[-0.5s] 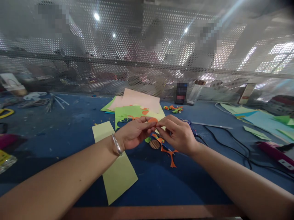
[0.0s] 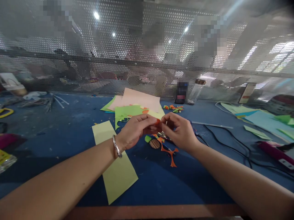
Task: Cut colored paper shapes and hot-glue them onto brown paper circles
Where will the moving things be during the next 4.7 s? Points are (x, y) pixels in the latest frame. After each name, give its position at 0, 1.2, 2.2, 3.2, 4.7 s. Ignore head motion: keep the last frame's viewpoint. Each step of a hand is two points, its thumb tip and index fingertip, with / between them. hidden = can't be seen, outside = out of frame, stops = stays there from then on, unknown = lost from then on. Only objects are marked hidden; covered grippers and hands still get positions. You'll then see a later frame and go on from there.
left hand: (159, 120)/(159, 124) (160, 124)/(158, 123) (156, 130)/(153, 133) (158, 129)/(158, 129) (161, 124)/(159, 120)
right hand: (162, 126)/(162, 126) (159, 124)/(162, 123) (159, 130)/(160, 131) (161, 132)/(162, 133) (160, 126)/(161, 125)

